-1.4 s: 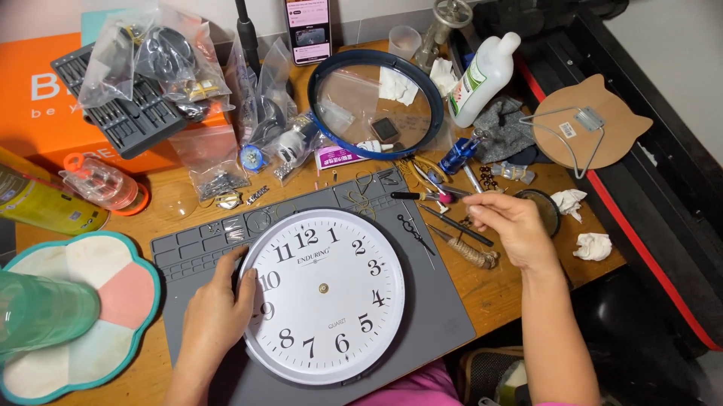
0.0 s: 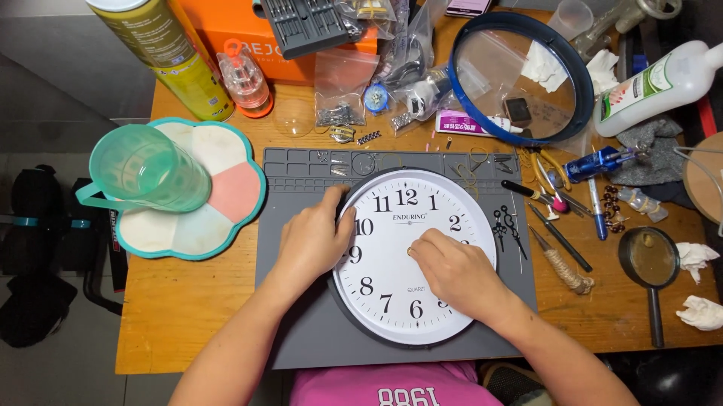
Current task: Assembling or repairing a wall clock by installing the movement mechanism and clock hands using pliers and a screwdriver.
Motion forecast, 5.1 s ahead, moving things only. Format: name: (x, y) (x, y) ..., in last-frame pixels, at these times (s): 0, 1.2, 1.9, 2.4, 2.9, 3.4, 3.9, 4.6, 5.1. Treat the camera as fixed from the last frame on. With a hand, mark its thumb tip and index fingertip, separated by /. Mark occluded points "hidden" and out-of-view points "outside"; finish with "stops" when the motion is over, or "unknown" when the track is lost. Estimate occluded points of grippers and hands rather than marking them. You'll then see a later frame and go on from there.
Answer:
yellow-handled pliers: (547, 169) (535, 162) (551, 198) (500, 258) (454, 267) (455, 249) (475, 245) (439, 251) (421, 299)
left hand: (350, 213)/(345, 193) (356, 210)/(346, 195) (361, 212)/(353, 204) (404, 235)/(407, 213) (451, 265)/(446, 259) (444, 268)/(443, 235) (468, 274)/(462, 263) (425, 255)/(423, 255) (372, 219)/(371, 264)
right hand: (416, 251)/(417, 254) (527, 161)/(546, 166) (540, 194)/(546, 216) (517, 232)/(516, 274) (483, 256)/(483, 288) (498, 273)/(481, 254) (495, 246)/(484, 241) (469, 241)/(459, 244) (478, 260)/(467, 293)

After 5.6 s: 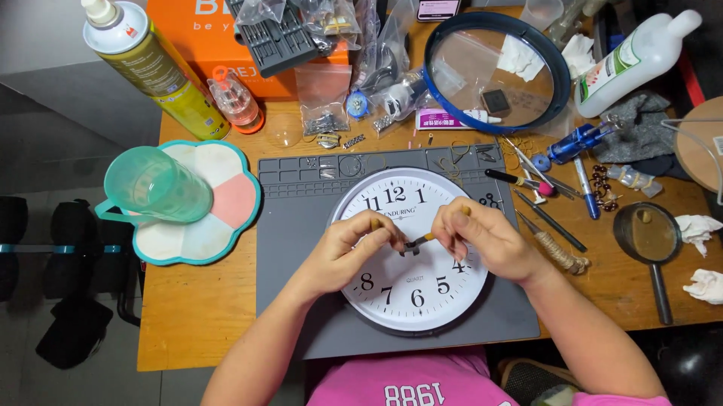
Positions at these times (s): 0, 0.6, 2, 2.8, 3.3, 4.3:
left hand: (386, 232)/(397, 238) (393, 227)/(405, 234) (399, 243)/(409, 249) (399, 255)/(408, 257) (400, 254)/(407, 255) (395, 242)/(403, 240)
right hand: (460, 212)/(454, 239) (455, 210)/(448, 234) (455, 229)/(447, 250) (455, 233)/(443, 252) (457, 233)/(453, 255) (449, 217)/(444, 241)

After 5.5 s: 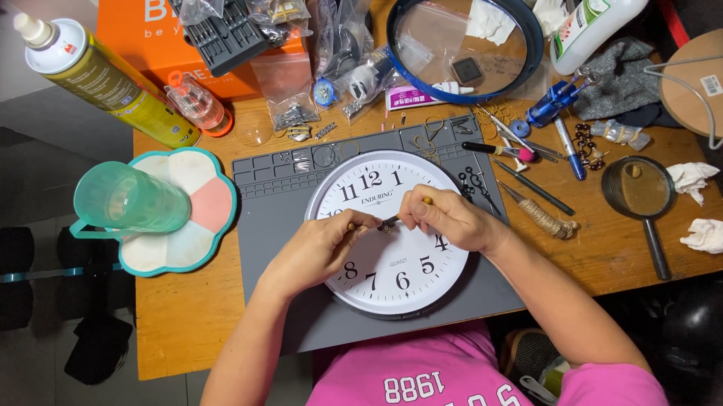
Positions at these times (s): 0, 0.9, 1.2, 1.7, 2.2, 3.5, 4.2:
left hand: (365, 230)/(372, 228) (362, 233)/(369, 233) (365, 224)/(367, 226) (367, 227)/(362, 233) (369, 228)/(364, 233) (357, 250)/(363, 201) (323, 255)/(305, 224)
right hand: (415, 201)/(417, 227) (408, 199)/(409, 225) (412, 199)/(412, 222) (411, 203)/(408, 226) (407, 203)/(407, 222) (417, 196)/(436, 151) (485, 207)/(481, 184)

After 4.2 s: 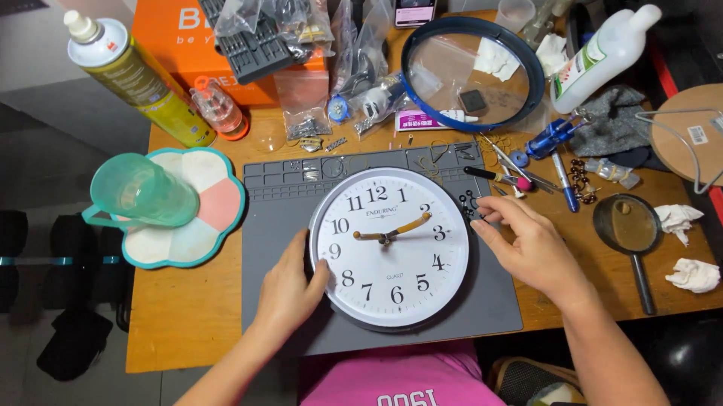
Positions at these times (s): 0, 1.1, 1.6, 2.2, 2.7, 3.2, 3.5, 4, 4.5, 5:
left hand: (321, 262)/(306, 231) (315, 230)/(315, 202) (310, 233)/(315, 201) (310, 235)/(316, 203) (325, 207)/(338, 184) (312, 254)/(307, 218) (311, 244)/(309, 208) stops
right hand: (480, 228)/(477, 206) (380, 275)/(372, 196) (385, 274)/(369, 200) (392, 255)/(375, 195) (395, 257)/(375, 198) (404, 246)/(394, 218) (395, 241)/(371, 198) (409, 251)/(390, 190) (405, 260)/(378, 188) (405, 268)/(377, 195)

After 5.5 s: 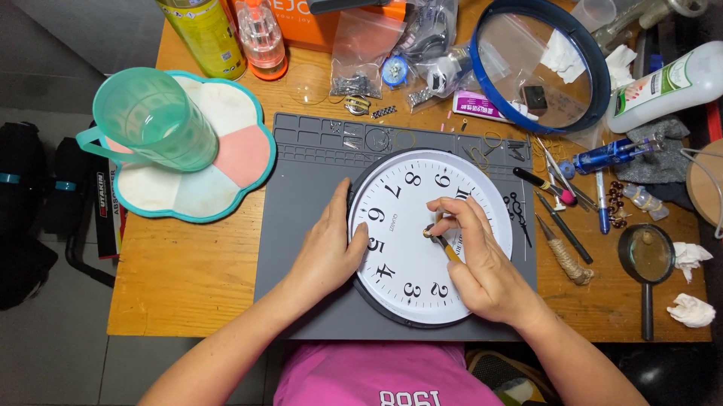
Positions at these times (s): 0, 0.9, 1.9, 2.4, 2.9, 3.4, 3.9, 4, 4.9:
white-faced wall clock: (430, 236) (433, 233) (448, 233) stops
yellow-handled pliers: (442, 235) (449, 232) (458, 224) (457, 222) (456, 223) (456, 221) (455, 226) stops
left hand: (361, 225)/(346, 178) (467, 193)/(466, 196) (376, 194)/(373, 168) stops
right hand: (459, 263)/(441, 202) (473, 256)/(478, 177) (471, 255)/(471, 176) (468, 249)/(474, 176) (473, 248)/(465, 179) (470, 249)/(464, 179) (458, 257)/(448, 201) (469, 252)/(463, 192) (466, 264)/(457, 182)

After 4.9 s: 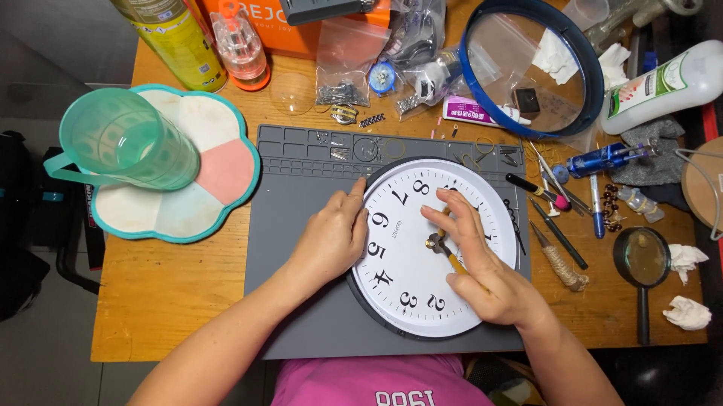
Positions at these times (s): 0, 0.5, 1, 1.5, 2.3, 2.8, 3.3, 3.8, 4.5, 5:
yellow-handled pliers: (446, 244) (444, 246) (449, 243) (611, 319) (556, 290) stops
left hand: (360, 210)/(361, 179) (358, 210)/(360, 180) (363, 215)/(359, 185) (430, 250)/(442, 244) (423, 271)/(420, 241) (401, 261)/(407, 258) (412, 260)/(415, 256) (421, 228)/(433, 229) (411, 241)/(424, 239) (417, 244)/(418, 246)
right hand: (456, 282)/(444, 199) (447, 271)/(430, 202) (463, 270)/(443, 193) (673, 368)/(691, 280) (511, 297)/(503, 266) (521, 298)/(507, 269) (517, 299)/(502, 269) (511, 295)/(503, 271) (515, 289)/(503, 268) (514, 290)/(502, 267)

